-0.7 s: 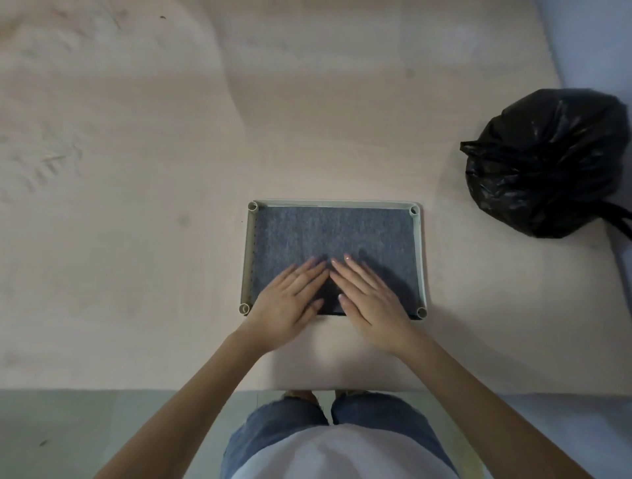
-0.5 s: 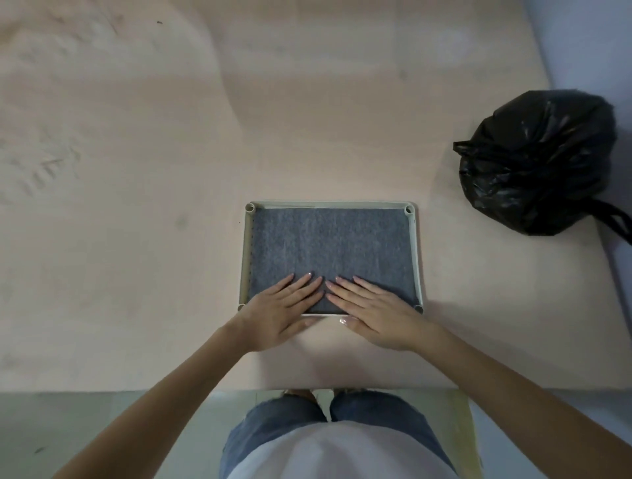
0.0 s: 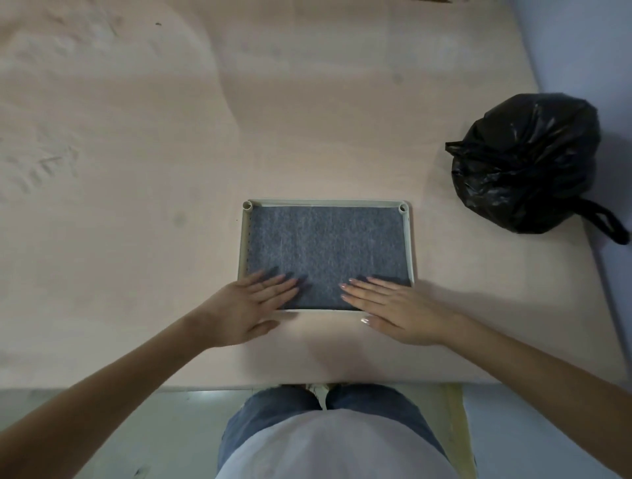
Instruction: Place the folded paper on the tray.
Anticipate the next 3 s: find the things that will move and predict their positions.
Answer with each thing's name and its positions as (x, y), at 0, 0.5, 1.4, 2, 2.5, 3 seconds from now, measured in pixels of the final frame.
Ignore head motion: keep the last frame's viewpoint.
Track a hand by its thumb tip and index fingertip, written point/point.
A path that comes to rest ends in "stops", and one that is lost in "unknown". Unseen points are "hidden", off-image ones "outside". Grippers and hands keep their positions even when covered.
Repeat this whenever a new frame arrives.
rectangular tray with gray liner: (327, 256) (327, 256) (327, 256) (313, 256) (296, 248) (292, 247)
left hand: (281, 315)/(294, 286) (271, 320)/(275, 296) (239, 284)/(233, 270) (230, 264)/(228, 259) (205, 252)/(204, 254) (200, 256)/(201, 246)
right hand: (360, 314)/(341, 291) (390, 319)/(372, 298) (428, 268)/(431, 259) (401, 265)/(398, 271) (376, 265)/(378, 246) (373, 262)/(373, 242)

